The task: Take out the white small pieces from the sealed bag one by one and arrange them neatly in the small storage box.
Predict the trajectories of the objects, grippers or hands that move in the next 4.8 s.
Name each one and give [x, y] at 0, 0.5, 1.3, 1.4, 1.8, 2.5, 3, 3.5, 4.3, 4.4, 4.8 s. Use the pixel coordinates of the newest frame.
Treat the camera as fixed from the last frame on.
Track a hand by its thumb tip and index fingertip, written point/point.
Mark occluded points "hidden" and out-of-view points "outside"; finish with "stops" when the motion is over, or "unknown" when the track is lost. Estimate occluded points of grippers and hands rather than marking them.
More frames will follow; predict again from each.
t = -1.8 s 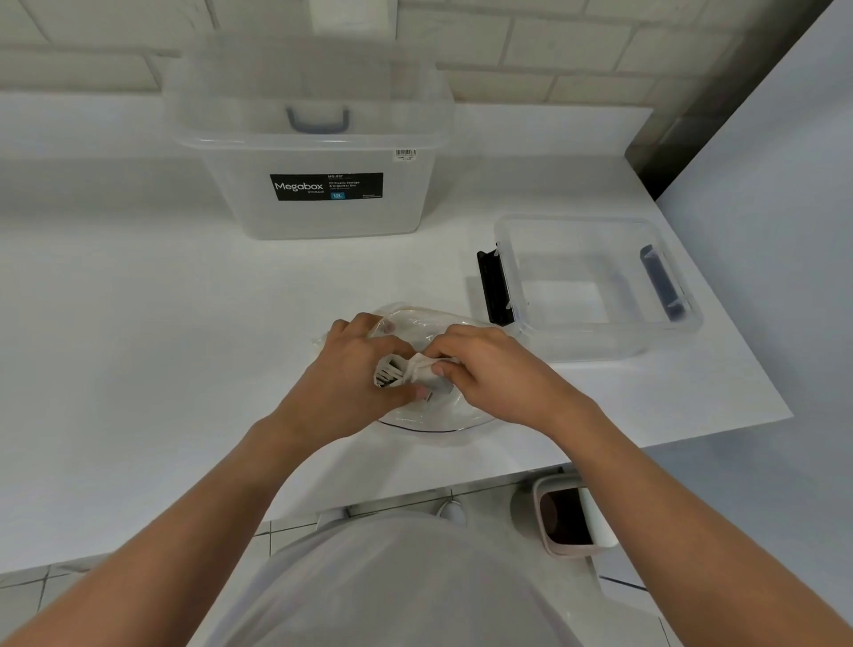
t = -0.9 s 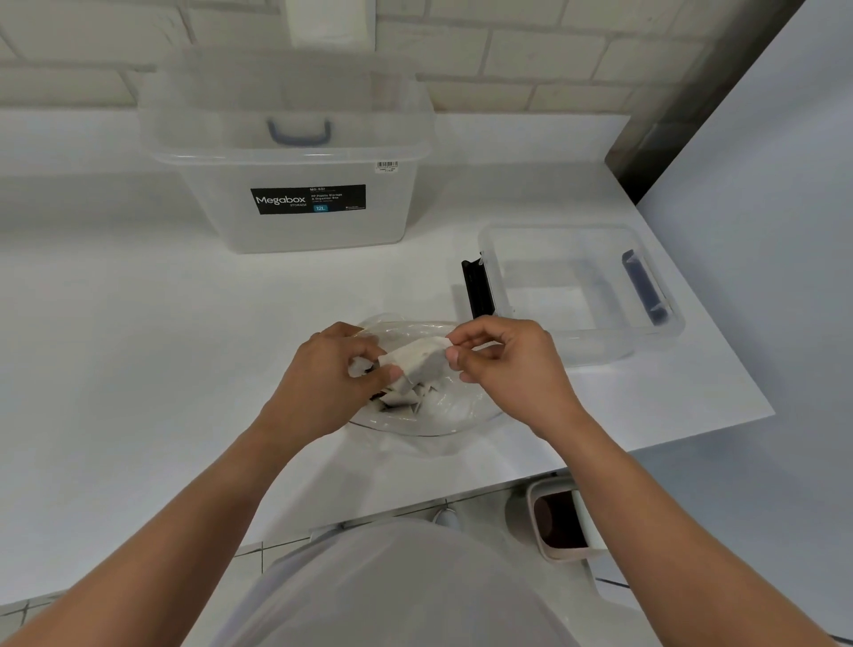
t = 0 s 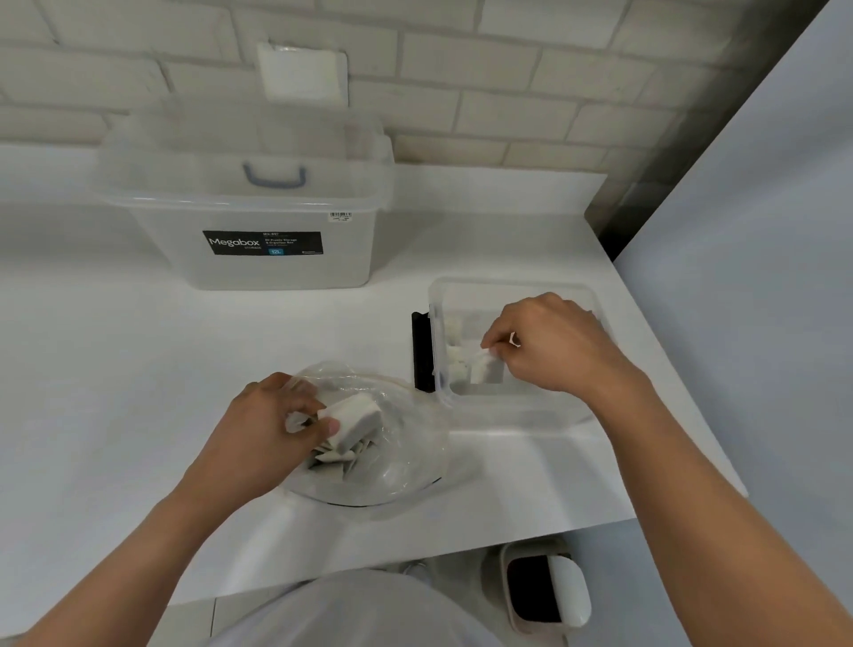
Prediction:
clear plastic zip bag: [371, 438] [367, 439] [353, 444] [351, 445] [350, 441] [365, 436] [360, 440] [353, 440] [369, 437] stops
small white tea bag: [486, 365] [463, 380] hidden hidden hidden hidden hidden hidden hidden hidden hidden
small white tea bag: [350, 418] [353, 417] [345, 411] [345, 410] [360, 396] [468, 382] [460, 374] hidden hidden hidden hidden
small white tea bag: hidden hidden hidden hidden [331, 408] [351, 402] [347, 400] [341, 395] [489, 376] [474, 381] [462, 383]
left hand: [340, 424]/[332, 423] [342, 426]/[336, 425] [332, 419]/[326, 418] [328, 413]/[326, 412] [325, 405]/[326, 408] [340, 412]/[336, 415] [330, 402]/[330, 411] [326, 401]/[332, 400] [333, 419]/[341, 396] stops
right hand: [504, 338]/[480, 344] [461, 374]/[452, 370] [370, 407]/[372, 395] [375, 404]/[374, 397] [396, 390]/[393, 384] [485, 362]/[470, 365] [468, 360]/[455, 358] [367, 386]/[362, 385] [510, 347]/[497, 358] [496, 362]/[482, 371] [476, 378]/[465, 386]

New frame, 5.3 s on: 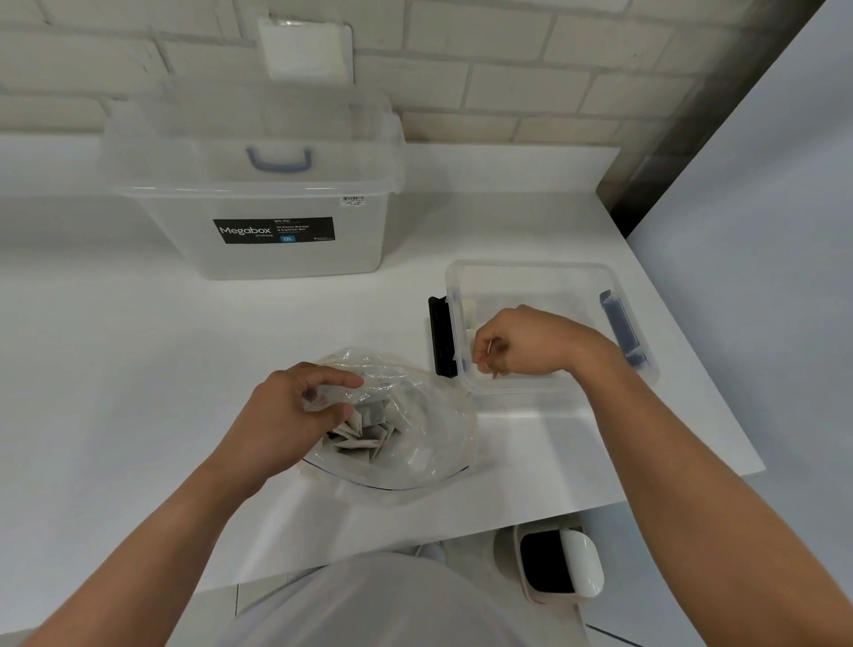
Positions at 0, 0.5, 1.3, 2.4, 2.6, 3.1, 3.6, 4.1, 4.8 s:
clear plastic zip bag: [392, 424] [391, 424] [366, 422] [379, 426] [383, 423] [388, 425] [392, 425] [386, 435] [386, 435]
small white tea bag: hidden hidden [351, 442] [493, 328] [530, 294] [495, 322] stops
small white tea bag: hidden hidden hidden [343, 432] [347, 433] [340, 428] [342, 429] [385, 373] [424, 366]
left hand: [354, 407]/[362, 384] [352, 408]/[364, 382] [321, 447]/[352, 404] [334, 434]/[351, 418] [337, 435]/[350, 429] [349, 427]/[365, 421] [351, 432]/[364, 423] [375, 353]/[377, 357] [407, 370]/[421, 352]
right hand: [493, 363]/[481, 367] [479, 363]/[474, 359] [351, 440]/[350, 432] [523, 316]/[522, 303] [553, 281]/[546, 276] [514, 307]/[501, 307] [505, 297]/[517, 297] [441, 310]/[444, 302] [443, 376]/[440, 363]

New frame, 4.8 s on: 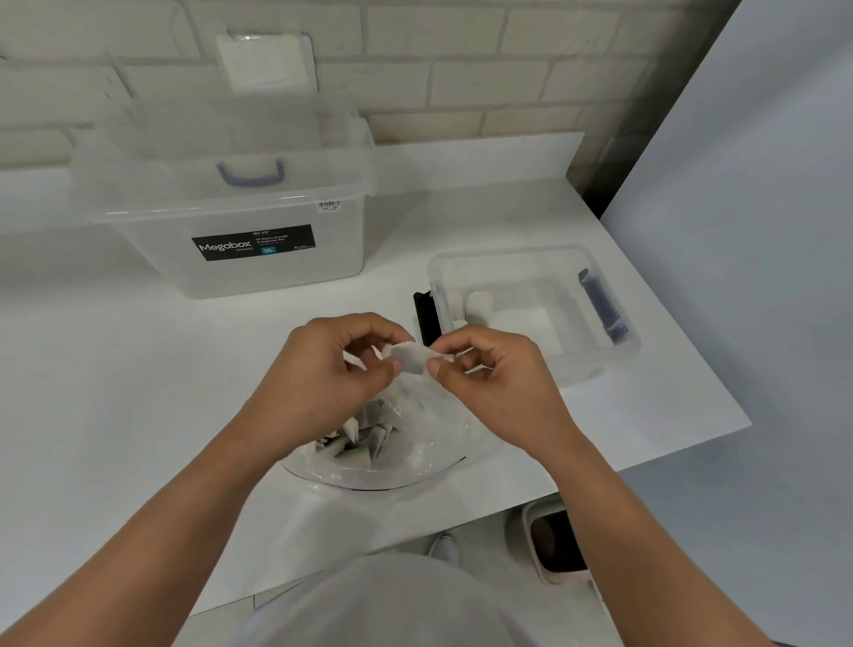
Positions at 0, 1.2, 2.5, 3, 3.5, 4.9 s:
clear plastic zip bag: [381, 432] [381, 432] [381, 432] [359, 424] [371, 430] [371, 430]
small white tea bag: [414, 358] [500, 280] [479, 315] stops
small white tea bag: hidden hidden hidden [344, 424] [371, 381] [503, 289]
left hand: [398, 363]/[410, 344] [470, 370]/[463, 333] [357, 408]/[340, 403] [336, 443]/[334, 376] [327, 425]/[316, 382] [487, 374]/[488, 354]
right hand: [434, 366]/[430, 353] [520, 264]/[510, 258] [410, 366]/[402, 361] [340, 417]/[344, 417] [377, 405]/[380, 398] [516, 277]/[514, 271]

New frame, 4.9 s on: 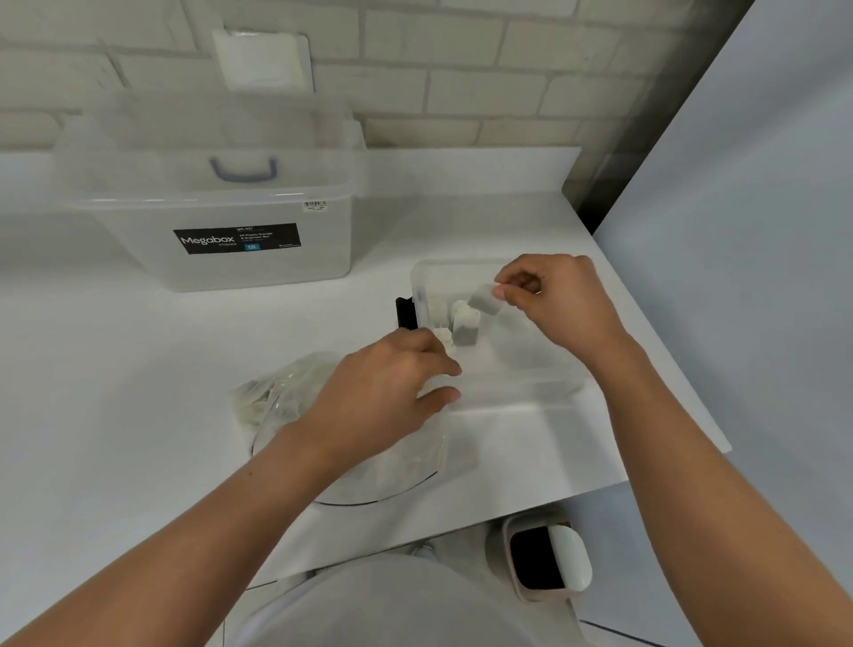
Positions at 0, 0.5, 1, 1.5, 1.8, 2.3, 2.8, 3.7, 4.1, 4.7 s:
small white tea bag: [485, 299] [467, 326] [468, 325] [458, 326] [458, 326] [458, 326] [458, 326] [458, 326] [458, 326] hidden
small white tea bag: hidden hidden hidden hidden hidden hidden [322, 435] [368, 342] [384, 337] [419, 359]
small white tea bag: hidden hidden hidden hidden hidden hidden hidden [316, 339] [329, 337] [353, 343]
left hand: [459, 385]/[463, 364] [449, 381]/[457, 379] [387, 392]/[391, 355] [289, 462]/[316, 382] [276, 477]/[309, 371] [272, 485]/[308, 368] [286, 475]/[308, 363] [341, 372]/[357, 334] [360, 351]/[365, 329] [396, 374]/[399, 346]
right hand: [497, 287]/[497, 282] [481, 315]/[474, 317] [479, 311]/[481, 300] [376, 440]/[347, 453] [311, 462]/[301, 454] [292, 467]/[280, 455] [333, 430]/[329, 428] [369, 360]/[360, 358] [385, 355]/[394, 342] [424, 339]/[427, 326]

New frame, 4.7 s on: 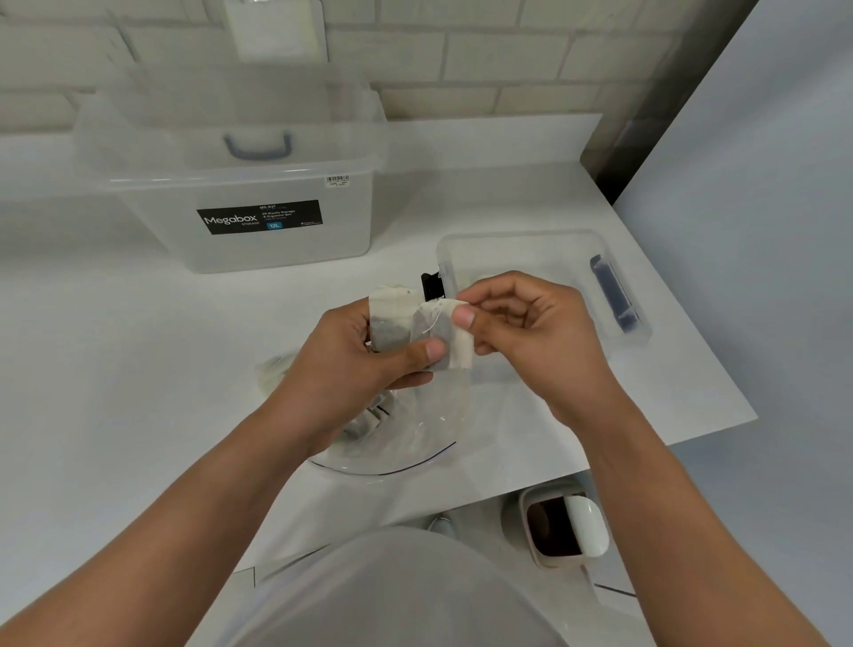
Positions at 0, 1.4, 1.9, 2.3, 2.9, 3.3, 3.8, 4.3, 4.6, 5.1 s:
small white tea bag: [453, 334] [491, 313] [498, 312] [506, 311] hidden hidden hidden hidden hidden hidden
small white tea bag: [429, 334] [462, 324] [482, 333] [516, 277] [500, 326] [509, 319] [509, 319] [509, 319] hidden hidden
small white tea bag: [392, 317] [420, 317] [445, 321] [439, 324] [448, 327] [453, 326] [484, 325] [527, 276] [504, 327] [501, 328]
small white tea bag: hidden hidden hidden hidden hidden hidden [467, 343] [464, 321] [465, 316] [475, 317]
left hand: [437, 348]/[436, 320] [454, 337]/[454, 323] [477, 347]/[478, 319] [448, 354]/[454, 325] [454, 359]/[455, 340] [464, 362]/[460, 346] [487, 366]/[484, 344] [455, 347]/[460, 323] [454, 340]/[455, 326] [467, 345]/[463, 334]
right hand: [462, 312]/[464, 299] [502, 307]/[509, 298] [496, 318]/[488, 311] [536, 260]/[529, 259] [501, 318]/[499, 311] [503, 272]/[500, 274] [500, 316]/[496, 300] [536, 271]/[543, 262] [520, 328]/[519, 320] [508, 337]/[521, 322]

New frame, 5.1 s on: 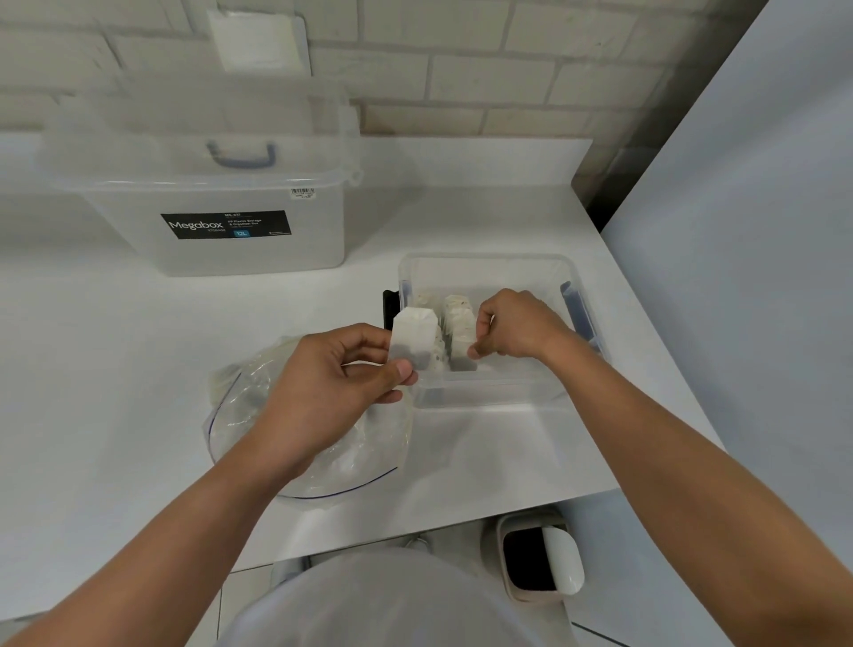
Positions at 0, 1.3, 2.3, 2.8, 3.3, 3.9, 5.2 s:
clear plastic zip bag: [315, 424] [315, 424] [315, 424] [277, 420] [246, 418] [247, 429] [229, 456]
small white tea bag: [413, 339] [469, 352] [459, 350] [454, 348] [454, 348] [454, 348] hidden
bunch of white tea bags: hidden hidden hidden hidden [272, 422] [243, 445] [282, 333]
left hand: [406, 367]/[404, 355] [428, 382]/[438, 379] [303, 401]/[287, 394] [217, 449]/[274, 365] [221, 440]/[267, 375] [207, 484]/[252, 368] [247, 349]/[264, 335]
right hand: [470, 359]/[485, 345] [468, 354]/[465, 345] [385, 357]/[385, 351] [330, 426]/[324, 411] [290, 423]/[283, 418] [236, 467]/[242, 440] [292, 351]/[302, 333]

